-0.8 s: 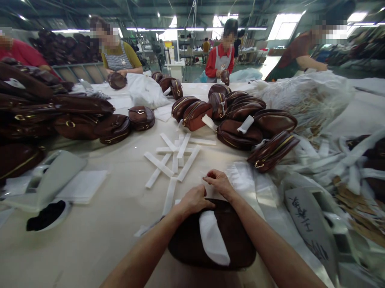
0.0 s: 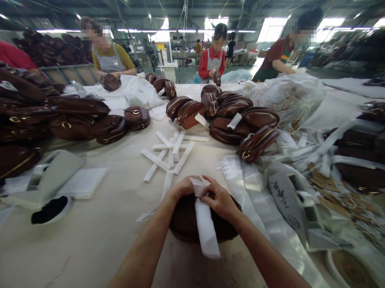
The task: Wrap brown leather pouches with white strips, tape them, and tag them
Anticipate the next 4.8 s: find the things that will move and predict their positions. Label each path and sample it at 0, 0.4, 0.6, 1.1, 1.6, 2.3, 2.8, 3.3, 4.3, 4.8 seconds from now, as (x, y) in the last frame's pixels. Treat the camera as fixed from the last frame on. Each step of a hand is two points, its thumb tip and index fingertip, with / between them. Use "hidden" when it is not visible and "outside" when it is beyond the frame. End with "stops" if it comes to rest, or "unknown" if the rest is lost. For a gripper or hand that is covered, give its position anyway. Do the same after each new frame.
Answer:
translucent white wrapping strip: (200, 190) (201, 192) (202, 197) (202, 202) (205, 204) (207, 205) (206, 204) (206, 204) (207, 204) (208, 201)
left hand: (204, 187)/(201, 188) (198, 193)/(199, 190) (194, 201)/(197, 193) (202, 217)/(202, 199) (198, 214)/(207, 210) (208, 249)/(211, 227) (199, 252)/(209, 230) (199, 241)/(210, 228) (201, 235)/(210, 222) (200, 232)/(210, 220)
right hand: (202, 198)/(200, 178) (204, 200)/(201, 189) (205, 200)/(202, 190) (210, 208)/(205, 188) (224, 216)/(214, 202) (237, 253)/(230, 239) (228, 271)/(223, 267) (229, 260)/(219, 249) (223, 252)/(215, 249) (213, 262)/(201, 253)

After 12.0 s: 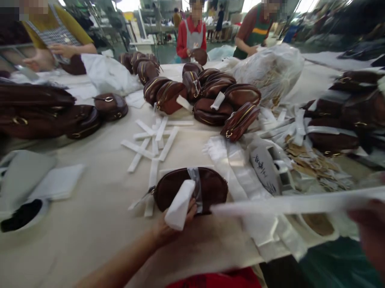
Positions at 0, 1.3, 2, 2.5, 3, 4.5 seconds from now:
brown leather pouch: (191, 190) (190, 190) (190, 189) (190, 188) (190, 188) (191, 179)
translucent white wrapping strip: (196, 187) (194, 184) (194, 184) (194, 183) (194, 184) (194, 177)
long white foam strip: (301, 203) (191, 214) stops
left hand: (182, 217)/(196, 210) (186, 213)/(197, 205) (187, 213)/(195, 206) (188, 214)/(194, 206) (186, 215)/(195, 211) (190, 202)/(196, 200)
right hand: (343, 195)/(325, 182) (205, 220)/(197, 211) (200, 216)/(193, 214) (201, 210)/(192, 212) (201, 217)/(195, 217) (196, 212)/(191, 212)

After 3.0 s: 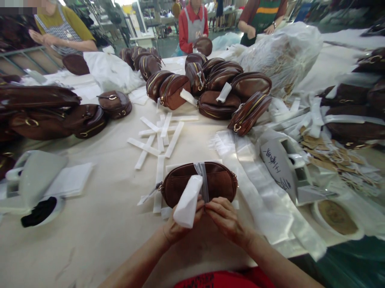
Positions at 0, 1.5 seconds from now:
brown leather pouch: (199, 185) (199, 175)
translucent white wrapping strip: (203, 181) (203, 173)
left hand: (196, 212)/(205, 208) (199, 199)/(205, 196)
right hand: (212, 214)/(205, 214) (206, 208)/(200, 209)

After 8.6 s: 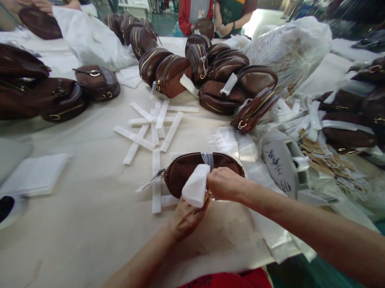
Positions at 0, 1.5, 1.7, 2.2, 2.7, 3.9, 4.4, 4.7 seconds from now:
translucent white wrapping strip: (208, 162) (209, 176) (210, 177) (212, 176) (209, 178) (206, 186) (208, 179) (208, 168)
left hand: (199, 202)/(213, 199) (195, 207)/(206, 204) (196, 207)/(206, 206) (195, 205)/(206, 207) (201, 210)/(206, 209) (198, 210)/(207, 208) (185, 156)/(194, 173) (209, 178)/(200, 179)
right hand: (211, 191)/(210, 189) (337, 191)/(320, 192) (326, 187)/(319, 190) (338, 221)/(326, 219) (264, 229)/(260, 233) (211, 183)/(207, 184) (219, 188)/(215, 183) (206, 183)/(209, 186)

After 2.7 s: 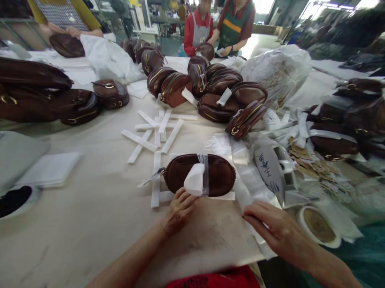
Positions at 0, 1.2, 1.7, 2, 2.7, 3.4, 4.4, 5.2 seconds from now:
translucent white wrapping strip: (204, 174) (201, 182) (203, 175) (203, 166) (204, 169) (204, 168) (203, 166) (207, 169)
left hand: (196, 203)/(201, 202) (193, 204)/(201, 201) (183, 155)/(190, 171) (204, 175)/(196, 175) (191, 181)/(191, 175) (195, 177)/(195, 169) (197, 181)/(201, 173) (185, 194)/(184, 195)
right hand: (248, 217)/(246, 222) (205, 180)/(203, 182) (213, 184)/(209, 180) (202, 181)/(204, 183) (201, 178)/(206, 179) (204, 177)/(207, 179) (198, 177)/(206, 178) (229, 214)/(223, 203)

